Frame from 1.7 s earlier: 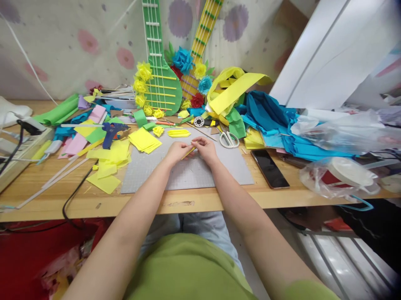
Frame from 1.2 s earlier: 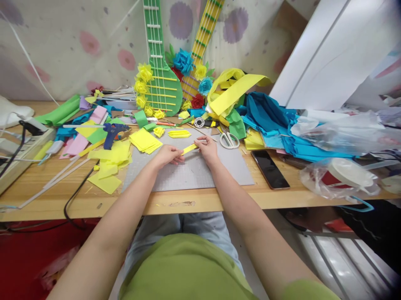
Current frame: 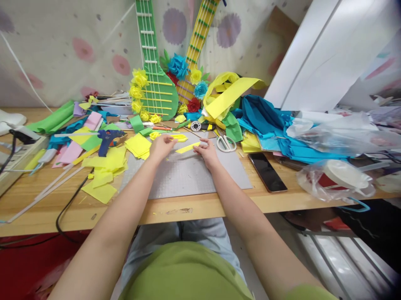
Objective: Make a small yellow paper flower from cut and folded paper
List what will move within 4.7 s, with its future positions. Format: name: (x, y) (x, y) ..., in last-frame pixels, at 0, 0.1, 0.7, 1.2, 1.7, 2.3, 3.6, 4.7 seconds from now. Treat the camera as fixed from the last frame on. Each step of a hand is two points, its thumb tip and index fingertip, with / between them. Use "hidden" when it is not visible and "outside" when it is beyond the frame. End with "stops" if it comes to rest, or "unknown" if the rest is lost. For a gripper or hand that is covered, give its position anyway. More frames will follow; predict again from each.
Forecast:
folded yellow paper strip: (178, 139) (178, 139) (178, 139) (181, 138) (178, 140) (185, 150) hidden hidden
left hand: (178, 142)/(174, 141) (174, 138)/(174, 134) (181, 144)/(178, 136) (179, 143)/(180, 141) (177, 141)/(178, 140) (182, 155)/(177, 154) (186, 154)/(184, 153) (189, 157)/(189, 159)
right hand: (193, 146)/(200, 141) (196, 145)/(203, 140) (196, 146)/(203, 141) (196, 145)/(203, 141) (198, 144)/(205, 139) (191, 154)/(193, 145) (191, 146)/(195, 142) (191, 147)/(195, 142)

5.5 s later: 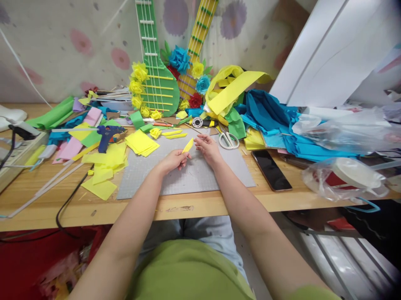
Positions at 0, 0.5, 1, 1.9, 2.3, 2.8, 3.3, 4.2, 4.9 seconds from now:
folded yellow paper strip: (189, 147) (190, 145) (189, 145) (191, 147) (191, 146) (191, 147) (182, 154) (156, 142) (164, 142)
folded yellow paper strip: (177, 136) (177, 136) (177, 136) (177, 136) (177, 136) (177, 136) (177, 136) (177, 136) (171, 147)
left hand: (192, 153)/(190, 158) (192, 150)/(192, 154) (190, 150)/(191, 154) (192, 152)/(193, 156) (190, 150)/(192, 154) (186, 150)/(185, 162) (188, 154)/(188, 155) (156, 141)/(163, 140) (173, 143)/(171, 145)
right hand: (195, 140)/(198, 137) (188, 148)/(192, 142) (196, 140)/(199, 137) (195, 139)/(194, 142) (189, 144)/(192, 147) (192, 141)/(196, 145) (180, 150)/(183, 151) (179, 135)/(176, 135) (174, 151)/(176, 148)

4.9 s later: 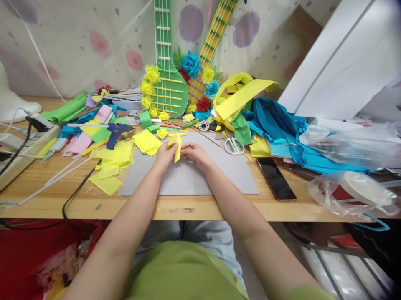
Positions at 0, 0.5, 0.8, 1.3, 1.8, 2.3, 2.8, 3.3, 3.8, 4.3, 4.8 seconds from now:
folded yellow paper strip: (171, 142) (172, 143) (172, 142) (177, 148) (179, 151) (181, 144) (187, 148) (187, 148) (170, 140) (160, 142) (162, 139)
folded yellow paper strip: (179, 133) (179, 133) (179, 133) (179, 133) (179, 133) (179, 133) (179, 133) (179, 133) (179, 133) (172, 134) (176, 142)
left hand: (180, 144)/(177, 146) (180, 145)/(178, 145) (179, 142)/(179, 145) (179, 144)/(186, 144) (178, 139)/(188, 147) (186, 146)/(185, 150) (191, 153)/(188, 158) (190, 151)/(191, 157) (173, 141)/(177, 147) (159, 141)/(165, 140) (170, 137)/(171, 141)
right hand: (180, 152)/(183, 149) (180, 148)/(178, 151) (180, 148)/(183, 149) (181, 149)/(184, 150) (181, 148)/(183, 150) (184, 145)/(186, 145) (188, 145)/(190, 147) (187, 146)/(191, 150) (187, 136)/(187, 138) (178, 133)/(175, 129) (176, 142)/(177, 139)

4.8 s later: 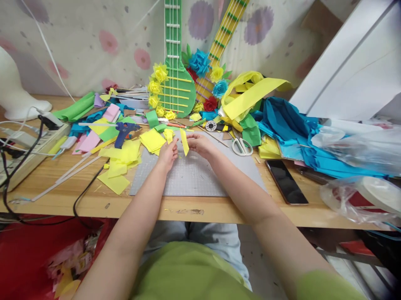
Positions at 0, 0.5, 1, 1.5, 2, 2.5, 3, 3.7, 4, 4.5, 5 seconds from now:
folded yellow paper strip: (170, 138) (179, 142) (179, 142) (182, 141) (187, 148) (189, 144) (194, 148) (195, 145) (196, 144) (194, 146) (190, 143)
folded yellow paper strip: (184, 142) (188, 150) (187, 152) (190, 147) hidden hidden hidden hidden hidden hidden hidden
left hand: (178, 137)/(178, 141) (188, 145)/(184, 147) (187, 144)/(184, 148) (186, 140)/(188, 146) (184, 140)/(194, 148) (194, 151)/(194, 150) (196, 153)/(197, 156) (196, 150)/(196, 157) (197, 150)/(194, 157) (197, 149)/(198, 157) (194, 146)/(194, 153)
right hand: (184, 142)/(184, 138) (189, 147)/(191, 148) (186, 150)/(190, 150) (191, 146)/(196, 144) (189, 148)/(195, 145) (190, 148)/(196, 144) (197, 145)/(198, 141) (192, 146)/(195, 153) (191, 144)/(196, 151) (194, 140)/(199, 150) (192, 143)/(192, 149)

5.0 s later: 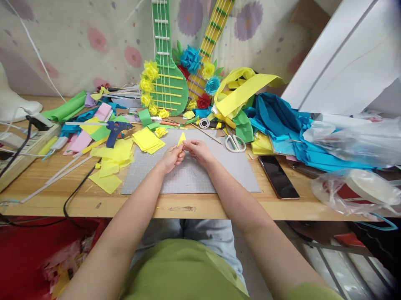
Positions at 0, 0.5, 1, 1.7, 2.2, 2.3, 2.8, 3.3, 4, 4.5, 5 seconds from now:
folded yellow paper strip: (182, 141) (184, 147) (182, 147) (188, 141) (182, 146) (182, 146) (180, 147) (181, 142) (174, 139) (170, 137) (170, 136)
left hand: (186, 143)/(186, 150) (185, 141)/(186, 146) (183, 144)/(183, 148) (186, 147)/(185, 151) (182, 143)/(184, 148) (183, 143)/(186, 148) (186, 146)/(187, 152) (185, 146)/(185, 153) (179, 141)/(178, 147) (174, 138)/(174, 145) (175, 138)/(176, 144)
right hand: (183, 141)/(184, 147) (187, 141)/(189, 145) (184, 142)/(187, 146) (191, 137)/(194, 142) (186, 139)/(189, 145) (184, 140)/(187, 145) (182, 143)/(184, 146) (182, 143)/(184, 148) (196, 129)/(194, 133) (207, 127)/(204, 126) (210, 130)/(209, 124)

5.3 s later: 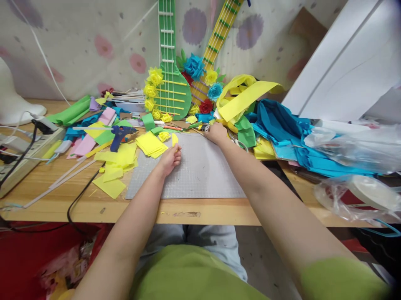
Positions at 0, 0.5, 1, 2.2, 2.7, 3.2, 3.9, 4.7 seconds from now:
folded yellow paper strip: (175, 141) (172, 141) (178, 144) (180, 144) stops
small white wire spool: (207, 128) (204, 130) (193, 152) (194, 154) (196, 155) (197, 157) (197, 154) (197, 154)
left hand: (180, 142)/(180, 149) (181, 143)/(179, 146) (191, 156)/(186, 145) (192, 153)/(189, 149) (192, 153)/(188, 153) stops
right hand: (205, 131)/(209, 131) (202, 132)/(203, 133) (196, 159)/(195, 156) (192, 156)/(196, 158) (200, 149)/(196, 155) (198, 149)/(196, 157) (200, 149)/(199, 154) (200, 148)/(197, 154)

